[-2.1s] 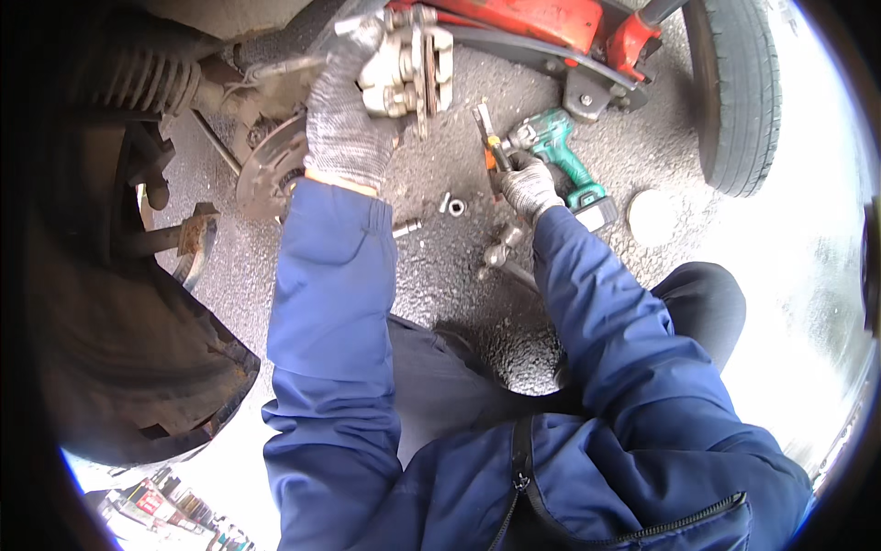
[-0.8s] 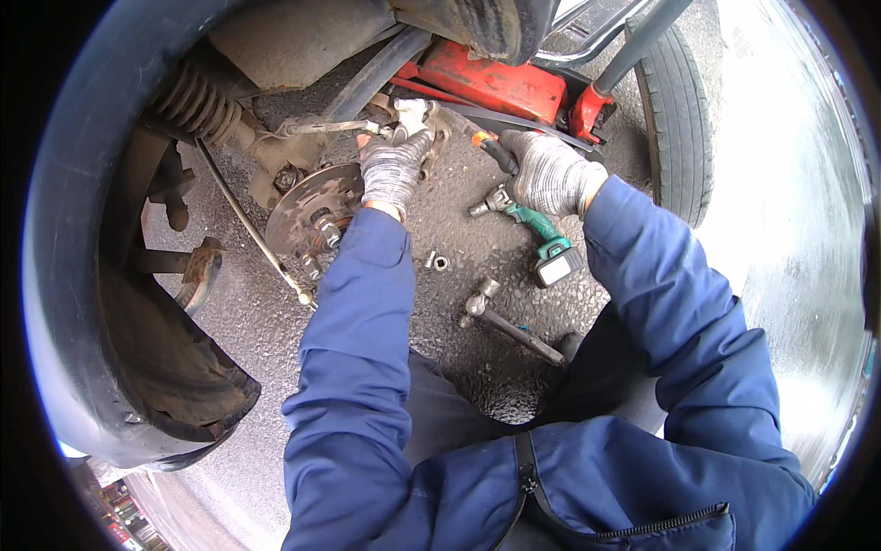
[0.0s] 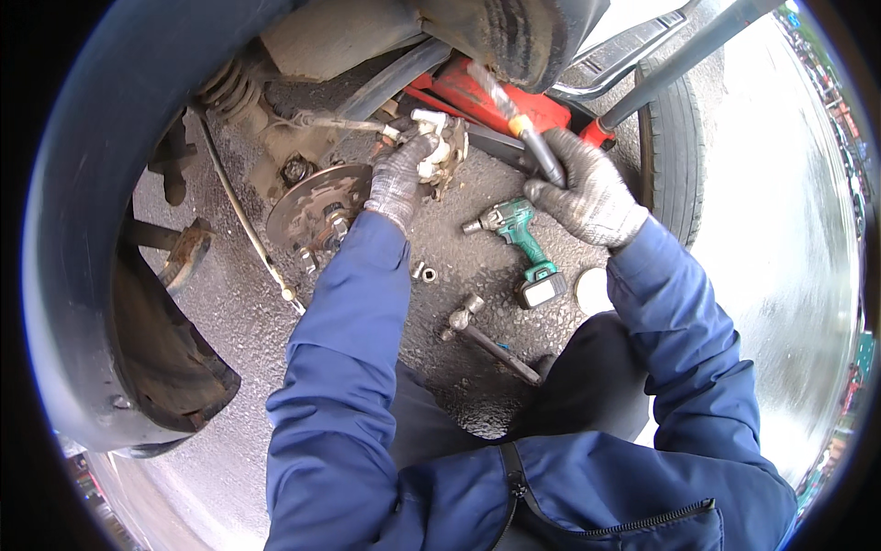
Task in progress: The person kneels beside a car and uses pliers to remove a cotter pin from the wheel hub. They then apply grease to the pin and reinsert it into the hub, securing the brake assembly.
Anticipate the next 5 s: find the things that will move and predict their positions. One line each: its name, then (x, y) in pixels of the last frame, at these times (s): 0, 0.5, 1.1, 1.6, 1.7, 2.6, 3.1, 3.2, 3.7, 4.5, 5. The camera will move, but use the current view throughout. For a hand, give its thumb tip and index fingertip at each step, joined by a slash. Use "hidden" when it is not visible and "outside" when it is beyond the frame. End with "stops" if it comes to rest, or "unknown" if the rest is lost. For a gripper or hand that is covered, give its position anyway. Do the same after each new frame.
orange-handled pliers: (520, 124) (546, 113) (527, 99) (513, 140) (498, 122) (506, 185) (511, 84) (531, 98) (520, 186) (527, 183) (530, 90)
rusty brake pad: (456, 154) (461, 151) (458, 152) (462, 142) (464, 144) (464, 137) (463, 136) (464, 137) (463, 146) (465, 146) (459, 151)
left hand: (431, 140)/(424, 124) (435, 135)/(425, 127) (429, 130)/(424, 126) (420, 117)/(425, 116) (420, 115)/(426, 115) (416, 114)/(419, 120) (419, 117)/(424, 121) (417, 117)/(427, 124) (417, 116)/(412, 122) (424, 126)/(416, 133) (413, 118)/(408, 126)
right hand: (535, 194)/(539, 169) (544, 161)/(539, 134) (558, 165)/(551, 131) (513, 220)/(527, 191) (499, 218)/(512, 187) (480, 225)/(486, 182) (520, 197)/(522, 151) (532, 184)/(527, 148) (539, 200)/(533, 173) (546, 212)/(548, 190) (558, 189)/(547, 169)

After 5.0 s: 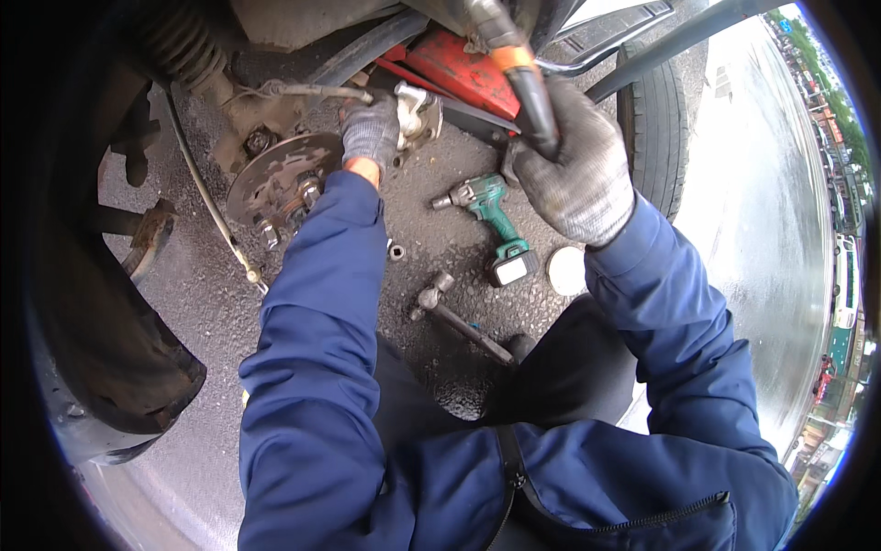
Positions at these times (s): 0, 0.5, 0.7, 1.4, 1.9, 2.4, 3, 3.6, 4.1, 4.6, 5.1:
orange-handled pliers: (512, 59) (474, 136) (480, 115) (488, 147) (492, 138) (493, 140) (481, 154) (467, 158) stops
silver brake caliper: (410, 114) (405, 121) (405, 119) (409, 114) (406, 110) (403, 93) (401, 80) (404, 90) stops
rusty brake pad: (431, 123) (427, 127) (426, 129) (429, 122) (428, 119) (427, 106) (428, 86) (430, 95) stops
left hand: (385, 87)/(379, 97) (372, 93)/(377, 94) (375, 94)/(374, 93) (375, 87)/(367, 97) (378, 93)/(381, 102) (365, 71)/(398, 61) (369, 60)/(397, 48) (388, 64)/(393, 60) (393, 69)/(387, 71) stops
right hand: (536, 163)/(526, 141) (518, 182)/(507, 150) (502, 181)/(501, 142) (519, 172)/(504, 144) (508, 193)/(513, 162) (496, 198)/(496, 164) (504, 217)/(492, 164) (492, 216)/(486, 181) (502, 204)/(489, 166) (493, 213)/(486, 177) (486, 209)/(486, 175)

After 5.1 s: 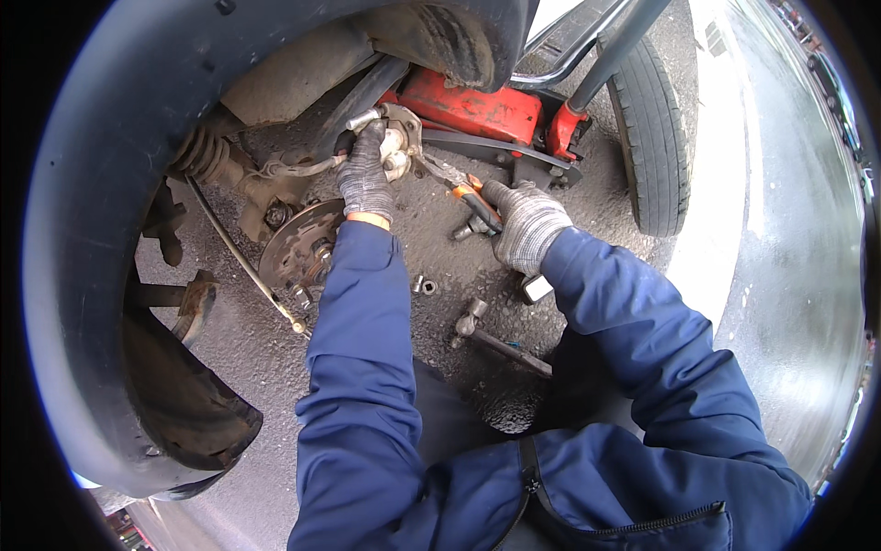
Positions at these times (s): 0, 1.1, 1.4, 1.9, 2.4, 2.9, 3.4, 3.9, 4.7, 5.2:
orange-handled pliers: (467, 187) (463, 150) (463, 150) (461, 150) (471, 134) (464, 120) (448, 131) (487, 101) (484, 167) (516, 87)
silver brake caliper: (394, 142) (401, 149) (400, 150) (403, 150) (406, 152) (403, 144) (375, 156) (380, 158) (388, 149) (388, 152)
rusty brake pad: (416, 139) (420, 156) (419, 158) (422, 158) (428, 156) (426, 147) (398, 166) (403, 167) (408, 163) (410, 163)
left hand: (378, 123)/(372, 124) (400, 134)/(388, 132) (398, 133)/(386, 134) (399, 134)/(389, 133) (396, 137)/(390, 137) (394, 128)/(386, 128) (374, 130)/(343, 141) (381, 132)/(347, 144) (382, 124)/(362, 143) (388, 125)/(358, 150)
right hand: (494, 237)/(489, 205) (485, 170)/(492, 164) (502, 182)/(488, 167) (502, 183)/(490, 169) (520, 182)/(504, 160) (511, 164)/(497, 137) (502, 174)/(484, 139) (514, 167)/(495, 123) (519, 186)/(497, 138) (523, 160)/(517, 112)

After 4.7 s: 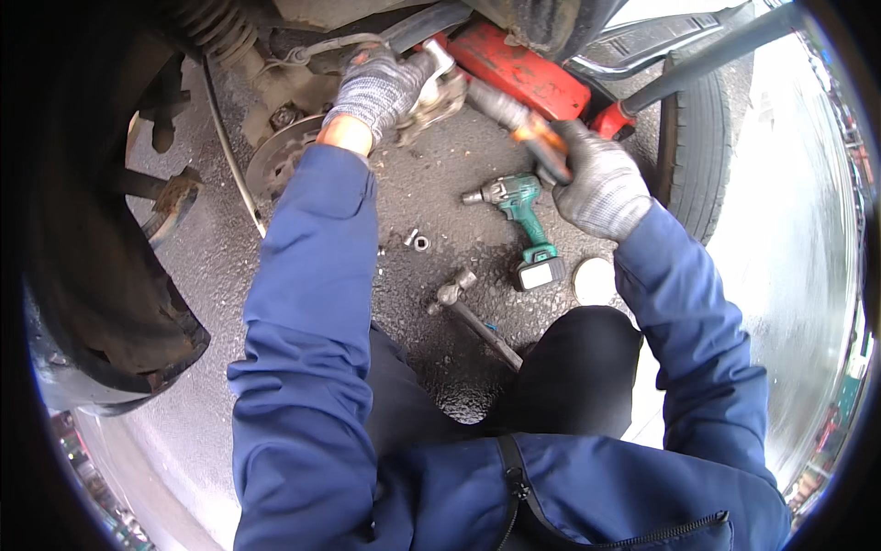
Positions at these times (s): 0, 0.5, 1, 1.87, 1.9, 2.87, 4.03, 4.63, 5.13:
orange-handled pliers: (530, 129) (600, 57) (505, 121) (563, 43) (576, 50) (514, 142) (542, 72) (532, 161) (543, 115)
silver brake caliper: (428, 83) (428, 86) (396, 86) (415, 85) (417, 83) (419, 90) (447, 110) (449, 110) (444, 104)
rusty brake pad: (445, 103) (451, 103) (432, 108) (438, 104) (441, 101) (448, 108) (466, 116) (468, 122) (487, 152)
left hand: (432, 54)/(402, 70) (438, 57)/(395, 75) (402, 61)/(390, 68) (425, 59)/(389, 75) (425, 58)/(388, 74) (428, 62)/(397, 78) (430, 90)/(412, 85) (432, 101)/(415, 95) (430, 101)/(410, 89)
right hand: (561, 161)/(553, 105) (581, 133)/(592, 81) (531, 180)/(531, 123) (553, 135)/(564, 74) (543, 138)/(560, 75) (544, 192)/(550, 147) (567, 154)/(572, 103) (554, 196)/(560, 153) (571, 179)/(580, 138)

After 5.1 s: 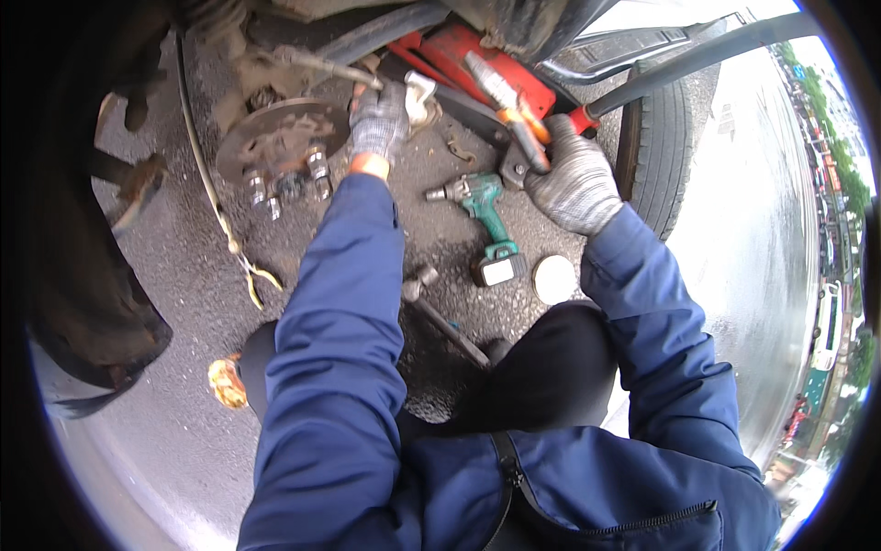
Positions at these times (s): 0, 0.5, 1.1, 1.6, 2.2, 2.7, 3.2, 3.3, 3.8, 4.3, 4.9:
orange-handled pliers: (515, 114) (477, 235) (431, 252) (431, 252) (431, 252) (431, 252) (431, 252) (431, 252) (431, 252) hidden hidden
silver brake caliper: (416, 102) (402, 113) (394, 134) (382, 134) (375, 120) (379, 123) (396, 124) (401, 120) hidden hidden hidden
rusty brake pad: (458, 147) (443, 130) (433, 119) (433, 132) (478, 270) (494, 253) (458, 197) (456, 191) (342, 246) (230, 435) (258, 418)
open grease tub: (229, 383) (229, 383) (229, 383) (229, 383) (229, 383) (229, 383) (229, 383) (229, 383) (229, 383) (229, 383) (248, 362)
left hand: (404, 98)/(384, 85) (377, 89)/(384, 90) (364, 108)/(375, 104) (333, 103)/(365, 101) (363, 93)/(381, 93) (382, 122)/(366, 114) (395, 149)/(400, 130) (406, 150)/(399, 140) (328, 297)/(333, 284) (228, 454)/(236, 453) (260, 437)/(267, 433)
right hand: (538, 175)/(548, 137) (488, 266)/(492, 252) (446, 135)/(441, 125) (435, 145)/(440, 141) (509, 259)/(498, 258) (528, 243)/(512, 239) (480, 169)/(456, 172) (484, 161)/(454, 165) (319, 230)/(309, 231) (243, 368)/(240, 362) (258, 359)/(259, 350)

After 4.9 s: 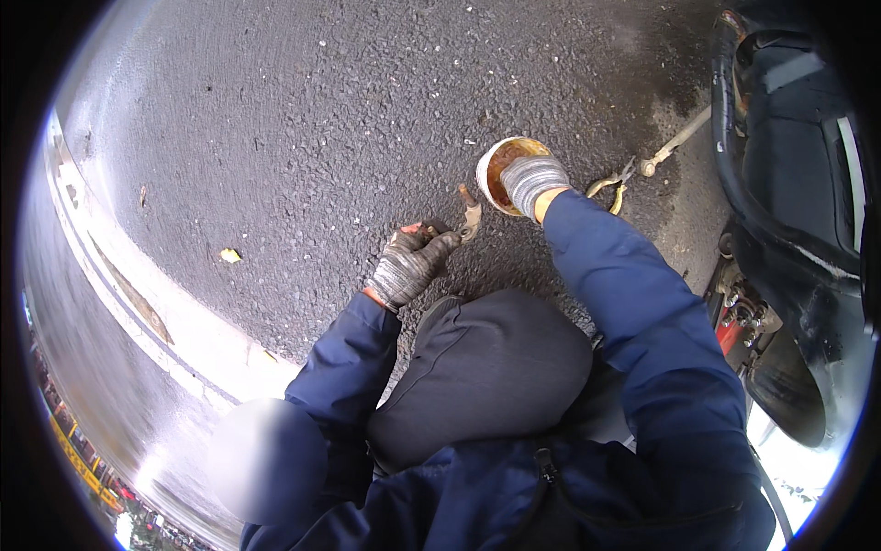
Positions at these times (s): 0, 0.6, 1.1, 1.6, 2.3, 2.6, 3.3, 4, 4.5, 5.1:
rusty brake pad: (469, 220) (486, 223) (492, 227) (495, 229) (489, 225) (489, 217) (539, 224) (552, 234) (547, 222) (530, 208)
small pink grease applicator: hidden hidden hidden hidden hidden (520, 171) (560, 187) (580, 200) (574, 190) (562, 199)
left hand: (454, 238)/(455, 242) (473, 240)/(471, 245) (478, 243)/(473, 248) (482, 245)/(478, 249) (475, 239)/(472, 246) (475, 232)/(473, 243) (528, 218)/(530, 236) (537, 231)/(539, 252) (531, 232)/(515, 233) (515, 231)/(502, 218)
right hand: (517, 188)/(518, 180) (560, 184)/(558, 173) (519, 166)/(524, 161) (521, 169)/(525, 166) (522, 180)/(519, 172) (544, 172)/(538, 165) (585, 200)/(580, 189) (609, 212)/(605, 201) (603, 202)/(598, 189) (593, 213)/(585, 199)

